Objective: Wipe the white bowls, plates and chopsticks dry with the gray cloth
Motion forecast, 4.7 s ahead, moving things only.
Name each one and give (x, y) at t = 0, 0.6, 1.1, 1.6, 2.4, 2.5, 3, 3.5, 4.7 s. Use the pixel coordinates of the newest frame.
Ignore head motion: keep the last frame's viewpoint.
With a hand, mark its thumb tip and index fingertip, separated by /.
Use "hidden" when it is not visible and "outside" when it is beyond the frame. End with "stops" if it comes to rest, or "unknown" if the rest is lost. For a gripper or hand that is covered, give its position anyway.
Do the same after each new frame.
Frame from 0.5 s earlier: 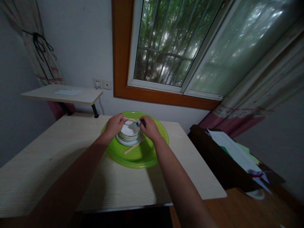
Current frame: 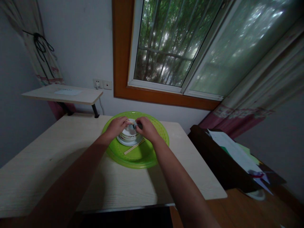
left hand: (129, 122)/(129, 124) (128, 121)/(128, 123) (131, 124)/(131, 125) (128, 120)/(128, 121) (131, 123)/(131, 125) (131, 123)/(131, 125) (122, 116)/(124, 117) (128, 120)/(129, 122) (123, 117)/(125, 118)

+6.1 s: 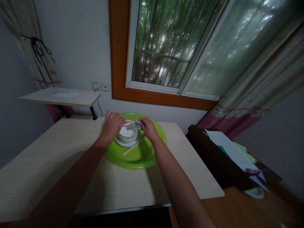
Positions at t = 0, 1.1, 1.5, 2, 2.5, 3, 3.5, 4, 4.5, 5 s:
gray cloth: (138, 124) (137, 124) (138, 124) (144, 121) (137, 124) (133, 126) (138, 124) (132, 128) (137, 125) (131, 128)
right hand: (138, 122)/(137, 123) (136, 125)/(135, 122) (138, 124)/(136, 122) (144, 120)/(144, 119) (137, 123)/(137, 118) (135, 126)/(134, 124) (138, 123)/(137, 122) (133, 128)/(132, 125) (138, 123)/(138, 122) (132, 126)/(131, 124)

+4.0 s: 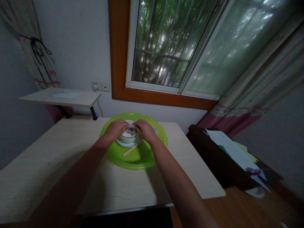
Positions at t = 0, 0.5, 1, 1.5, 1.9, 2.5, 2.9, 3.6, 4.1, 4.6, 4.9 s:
gray cloth: (132, 129) (137, 125) (132, 128) (137, 125) (134, 127) (136, 126) (135, 126) (133, 127) (140, 124) (136, 126) (140, 125)
left hand: (129, 127)/(129, 127) (123, 121)/(125, 123) (128, 125)/(128, 127) (123, 121)/(124, 123) (126, 122)/(126, 124) (127, 123)/(126, 124) (127, 124)/(125, 125) (128, 124)/(127, 127) (124, 121)/(125, 124) stops
right hand: (133, 128)/(132, 126) (139, 123)/(138, 122) (133, 127)/(132, 124) (139, 123)/(138, 122) (137, 125)/(135, 123) (139, 124)/(136, 123) (139, 124)/(136, 123) (134, 125)/(133, 123) (141, 123)/(139, 121) (138, 124)/(136, 120) (141, 125)/(140, 124)

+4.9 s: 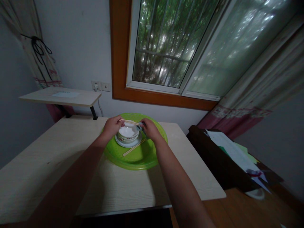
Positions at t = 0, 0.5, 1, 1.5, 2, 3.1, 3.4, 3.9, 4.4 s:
gray cloth: (141, 125) (137, 126) (134, 127) (133, 127) (144, 123) (151, 118) (135, 124) (136, 125) (147, 119)
left hand: (124, 121)/(124, 123) (128, 125)/(128, 125) (127, 124)/(128, 125) (128, 125)/(129, 126) (123, 122)/(125, 123) (123, 121)/(124, 122) (126, 124)/(127, 125) (124, 122)/(125, 123) (123, 122)/(125, 123)
right hand: (141, 125)/(140, 124) (139, 125)/(137, 123) (137, 125)/(135, 123) (135, 127)/(133, 124) (146, 122)/(145, 120) (152, 117)/(151, 115) (138, 122)/(137, 116) (138, 124)/(136, 122) (151, 116)/(149, 115)

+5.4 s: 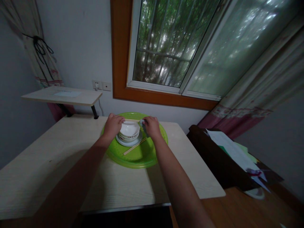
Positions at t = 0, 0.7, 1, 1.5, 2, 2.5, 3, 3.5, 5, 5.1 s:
gray cloth: (143, 124) (135, 123) (133, 126) (141, 122) (139, 119) (132, 123) (138, 121) (148, 116) (135, 124) (135, 123)
right hand: (144, 122)/(143, 120) (138, 122)/(135, 119) (135, 125)/(133, 122) (147, 121)/(143, 119) (144, 119)/(141, 115) (137, 125)/(132, 123) (139, 123)/(138, 121) (151, 117)/(150, 114) (138, 125)/(136, 122) (138, 125)/(136, 121)

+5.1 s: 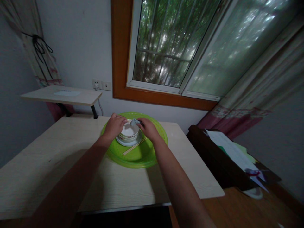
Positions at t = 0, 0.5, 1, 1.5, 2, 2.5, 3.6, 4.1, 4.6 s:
gray cloth: (135, 123) (137, 121) (138, 120) (138, 119) (136, 123) (139, 124) (145, 122) (133, 127) (137, 126)
pair of wooden chopsticks: (130, 121) (128, 118) (127, 117) (125, 115) (129, 119) (138, 118) (134, 120) stops
left hand: (127, 121)/(127, 123) (125, 119)/(124, 116) (124, 118)/(120, 115) (119, 113)/(117, 113) (126, 121)/(126, 120) (131, 124)/(132, 120) (128, 122)/(129, 123) (129, 124)/(130, 125) (128, 122)/(128, 123)
right hand: (138, 124)/(136, 121) (140, 123)/(138, 121) (140, 122)/(138, 120) (143, 121)/(141, 118) (136, 125)/(134, 117) (142, 121)/(141, 117) (147, 116)/(152, 117) (134, 125)/(133, 122) (140, 120)/(139, 121)

